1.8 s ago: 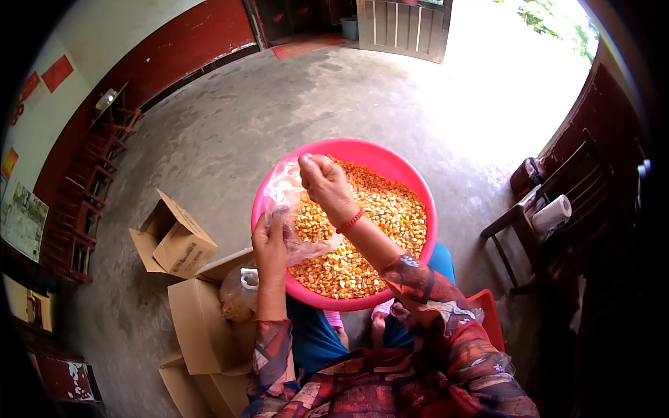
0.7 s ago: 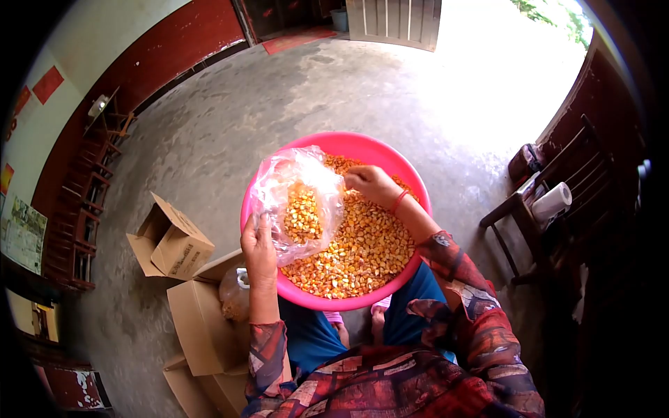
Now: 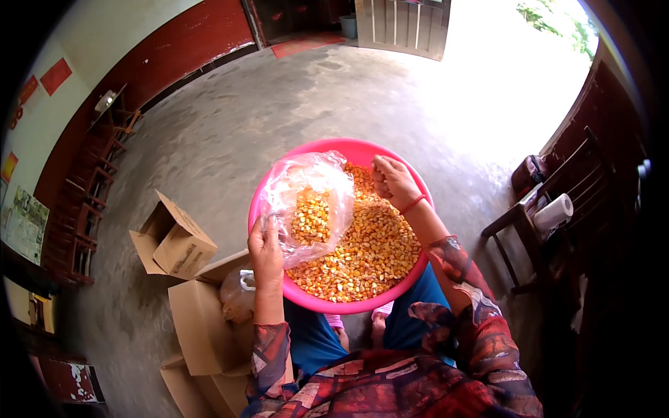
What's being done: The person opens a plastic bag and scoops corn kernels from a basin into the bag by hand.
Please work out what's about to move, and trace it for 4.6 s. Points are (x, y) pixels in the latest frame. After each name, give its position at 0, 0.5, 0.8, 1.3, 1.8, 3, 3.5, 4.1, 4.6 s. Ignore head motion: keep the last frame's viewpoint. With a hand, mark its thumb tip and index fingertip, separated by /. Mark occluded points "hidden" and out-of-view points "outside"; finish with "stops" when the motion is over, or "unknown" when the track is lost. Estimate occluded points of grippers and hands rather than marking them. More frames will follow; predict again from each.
clear plastic bag: (306, 208) (302, 214) (304, 215) (309, 209) (310, 209) (304, 205) (301, 195) (310, 209) (312, 208)
handful of corn kernels: (382, 181) (303, 188) (324, 188) (354, 188) (378, 189) hidden hidden hidden (370, 191)
left hand: (271, 218)/(279, 214) (271, 216)/(280, 213) (272, 217)/(280, 212) (271, 217)/(281, 217) (272, 216)/(282, 218) (268, 217)/(276, 210) (260, 196)/(271, 191) (264, 213)/(274, 208) (265, 215)/(276, 211)
right hand: (377, 155)/(376, 168) (290, 162)/(290, 179) (317, 165)/(313, 182) (356, 201)/(356, 197) (371, 178)/(370, 186) (315, 246)/(310, 231) (326, 223)/(330, 220) (362, 190)/(360, 178) (360, 187)/(358, 185)

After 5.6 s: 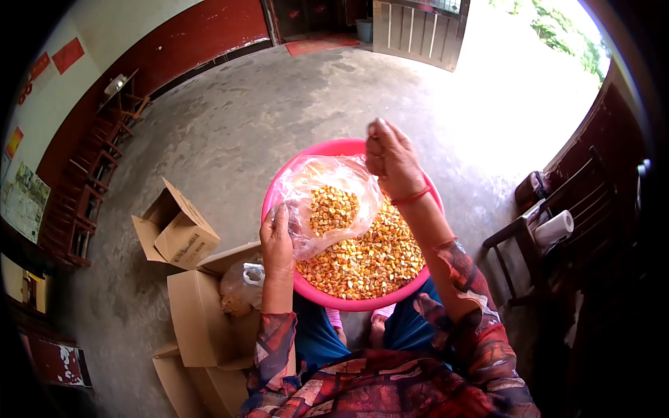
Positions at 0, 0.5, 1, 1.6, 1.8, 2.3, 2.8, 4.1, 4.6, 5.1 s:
handful of corn kernels: (379, 154) (328, 190) (358, 188) (383, 187) (381, 190) (396, 174) (322, 187) hidden (397, 191) (408, 144)
right hand: (381, 121)/(374, 135) (323, 163)/(320, 178) (371, 191)/(368, 182) (378, 167)/(372, 173) (374, 174)/(369, 183) (392, 148)/(389, 158) (312, 167)/(312, 181) (365, 193)/(365, 187) (378, 173)/(369, 173) (411, 113)/(404, 127)

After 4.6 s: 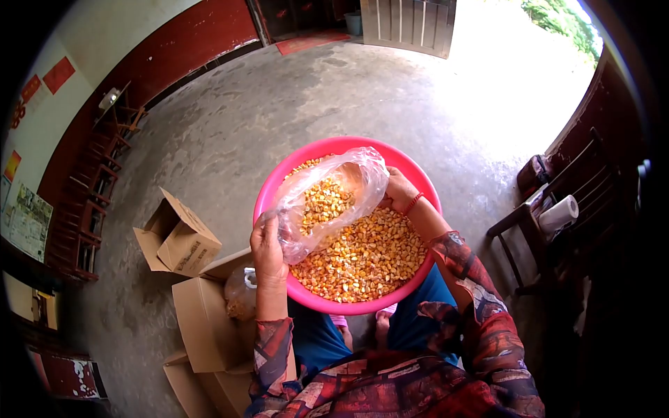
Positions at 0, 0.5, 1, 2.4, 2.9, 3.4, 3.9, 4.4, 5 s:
clear plastic bag: (327, 203) (325, 202) (314, 211) (324, 204) (318, 206) (304, 214) (316, 207) stops
handful of corn kernels: (389, 188) (393, 141) (329, 185) (388, 185) (393, 160) (297, 203) hidden hidden (398, 171)
left hand: (272, 215)/(278, 212) (281, 217)/(282, 211) (270, 215)/(279, 205) (263, 216)/(271, 209) (254, 216)/(264, 210) (248, 215)/(262, 207) (248, 216)/(260, 209) (251, 215)/(262, 209) (265, 215)/(269, 211)
right hand: (368, 171)/(360, 172) (394, 107)/(387, 122) (318, 153)/(322, 172) (375, 167)/(370, 174) (392, 131)/(391, 146) (286, 174)/(292, 195) (385, 137)/(383, 151) (365, 191)/(365, 182) (394, 144)/(392, 155)

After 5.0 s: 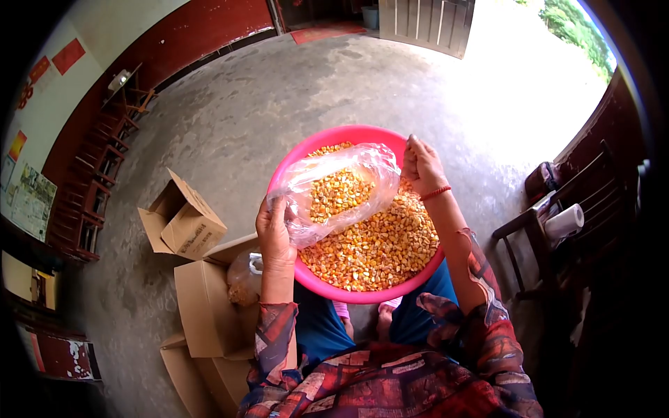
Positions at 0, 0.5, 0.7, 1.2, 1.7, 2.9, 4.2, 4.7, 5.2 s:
clear plastic bag: (336, 192) (325, 198) (323, 198) (333, 194) (336, 194) (322, 199) (332, 194) (331, 194) (323, 194)
handful of corn kernels: (415, 163) (326, 175) (320, 185) hidden hidden (318, 183) (396, 175) (411, 163) (316, 174)
left hand: (280, 197)/(284, 194) (277, 197)/(281, 190) (279, 197)/(283, 187) (268, 195)/(278, 190) (270, 195)/(280, 194) (264, 193)/(285, 188) stops
right hand: (412, 136)/(410, 147) (319, 148)/(320, 165) (313, 161)/(315, 177) (388, 146)/(387, 155) (379, 176)/(379, 173) (313, 157)/(311, 173) (387, 156)/(381, 159) (405, 133)/(401, 144) (295, 162)/(298, 165)

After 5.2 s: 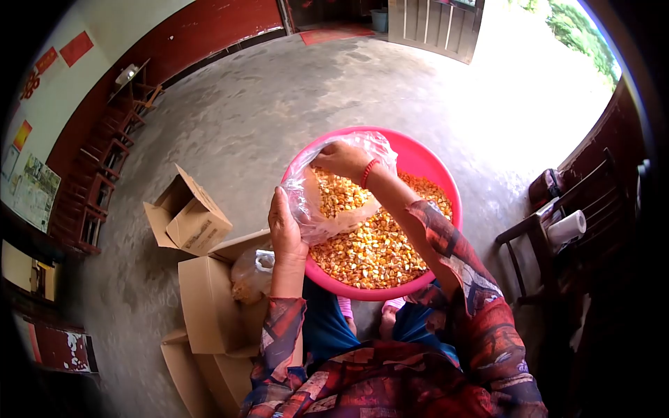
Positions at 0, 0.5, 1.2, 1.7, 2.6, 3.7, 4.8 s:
clear plastic bag: (337, 191) (361, 190) (352, 191) (356, 192) (343, 194) (348, 192) (343, 184)
handful of corn kernels: (329, 171) hidden hidden (421, 165) hidden (403, 179) hidden
left hand: (276, 189)/(293, 180) (321, 193)/(316, 178) (296, 194)/(305, 189) (292, 191)/(312, 184) (293, 191)/(307, 183) (301, 192)/(310, 191) (307, 195)/(313, 188)
right hand: (309, 159)/(312, 163) (419, 132)/(407, 150) (388, 180)/(382, 173) (417, 140)/(413, 149) (342, 166)/(336, 171) (393, 161)/(387, 165) (343, 147)/(342, 143)

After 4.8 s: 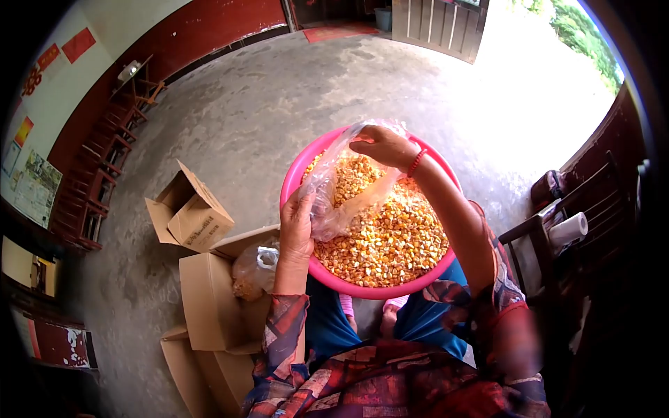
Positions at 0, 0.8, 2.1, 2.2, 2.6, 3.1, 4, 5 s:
clear plastic bag: (347, 182) (344, 183) (363, 189) (362, 188) (362, 186) (352, 185) (364, 184) (364, 185)
handful of corn kernels: hidden hidden hidden hidden (447, 153) (371, 171) hidden (426, 177)
left hand: (312, 192)/(318, 185) (298, 194)/(304, 185) (318, 199)/(314, 188) (318, 199)/(313, 188) (308, 195)/(312, 185) (309, 194)/(313, 186) (318, 196)/(319, 185) (315, 195)/(318, 184)
right hand: (348, 144)/(347, 141) (371, 181)/(366, 180) (397, 161)/(389, 160) (400, 161)/(391, 163) (442, 120)/(437, 134) (351, 159)/(354, 169) (402, 177)/(400, 166) (415, 150)/(406, 151)

